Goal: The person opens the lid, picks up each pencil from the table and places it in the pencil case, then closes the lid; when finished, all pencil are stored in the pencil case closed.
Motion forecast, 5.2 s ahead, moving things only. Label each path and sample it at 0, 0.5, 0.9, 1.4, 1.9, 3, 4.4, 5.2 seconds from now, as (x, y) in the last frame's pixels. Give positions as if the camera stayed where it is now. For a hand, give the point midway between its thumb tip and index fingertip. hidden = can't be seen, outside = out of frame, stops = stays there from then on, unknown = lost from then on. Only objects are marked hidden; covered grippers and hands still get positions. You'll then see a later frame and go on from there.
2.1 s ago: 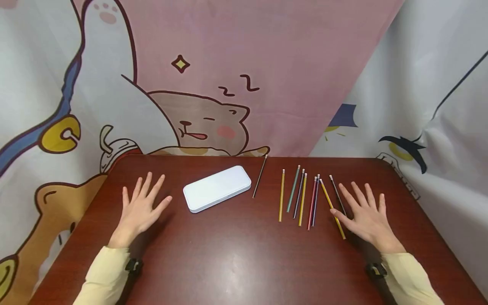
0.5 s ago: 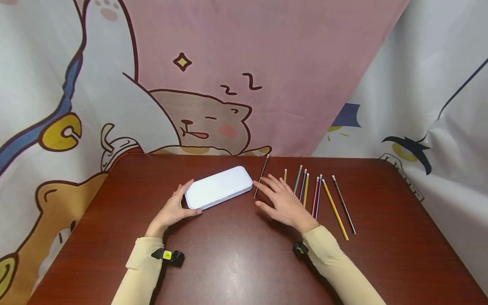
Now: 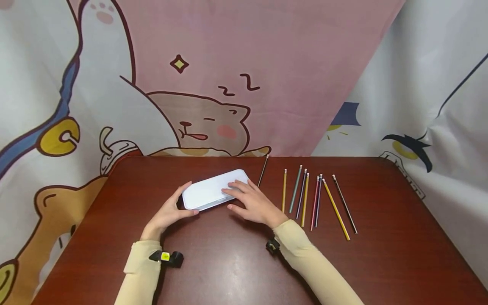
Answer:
right hand: (230, 199) (224, 197) (223, 196) (223, 196) (221, 196) (242, 193) (247, 156) (257, 156)

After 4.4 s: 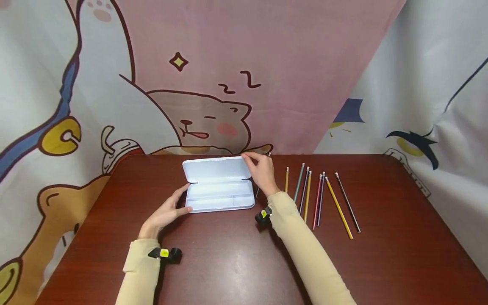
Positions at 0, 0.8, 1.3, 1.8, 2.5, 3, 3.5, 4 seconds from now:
right hand: (248, 154) (258, 155) (282, 165) (311, 179) (347, 196) (357, 203) (356, 209) (358, 210)

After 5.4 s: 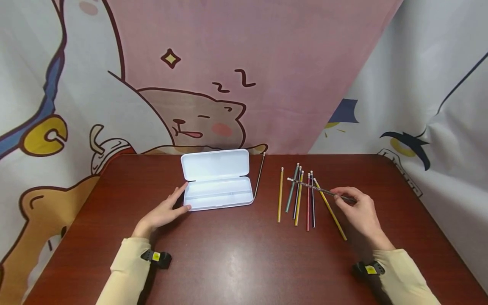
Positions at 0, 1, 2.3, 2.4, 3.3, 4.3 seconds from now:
black and silver pencil: (321, 190) (280, 195) (228, 190) (225, 191) (216, 192) (219, 192)
right hand: (340, 195) (294, 196) (242, 189) (240, 189) (241, 189) (276, 194)

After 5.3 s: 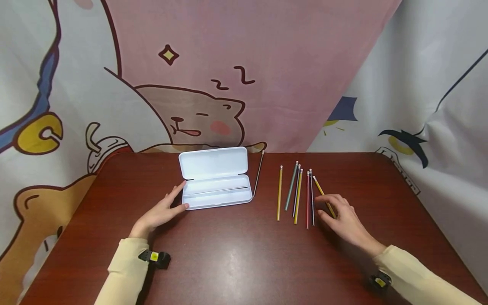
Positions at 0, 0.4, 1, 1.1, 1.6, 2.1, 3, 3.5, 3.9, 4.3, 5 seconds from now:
yellow pencil: (329, 205) (330, 207) (330, 207) (330, 206) (331, 205) (322, 199) (294, 194) (279, 194) (271, 195) (256, 191) (231, 188)
right hand: (323, 206) (336, 204) (337, 209) (337, 208) (339, 208) (335, 204) (310, 198) (293, 196) (282, 196) (267, 191) (243, 186)

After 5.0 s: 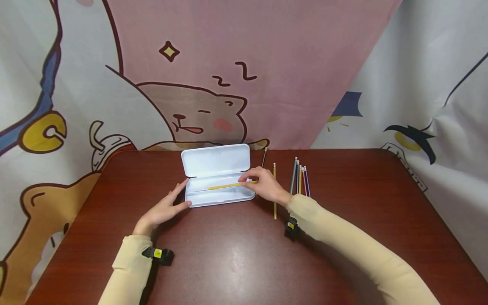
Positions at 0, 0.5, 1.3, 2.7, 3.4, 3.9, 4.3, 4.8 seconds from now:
yellow pencil: (233, 186) (218, 185) (216, 184) (219, 181) stops
right hand: (246, 183) (231, 183) (233, 177) (280, 183) (306, 188) (319, 190) stops

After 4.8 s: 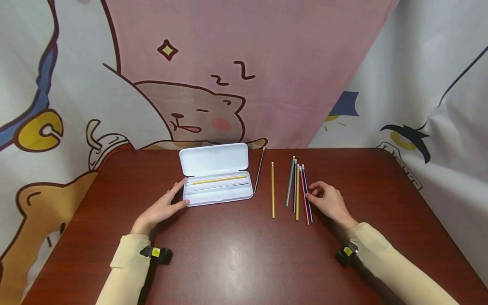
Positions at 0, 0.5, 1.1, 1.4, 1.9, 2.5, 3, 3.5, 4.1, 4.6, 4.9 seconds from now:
dark blue and silver pencil: (307, 193) (312, 191) (314, 190) (315, 190) (318, 182) (307, 179) (280, 176) (252, 177) (224, 181) (217, 181) (216, 183)
right hand: (315, 192) (318, 190) (322, 188) (322, 189) (325, 184) (315, 181) (289, 179) (264, 180) (237, 181) (227, 182) (227, 183)

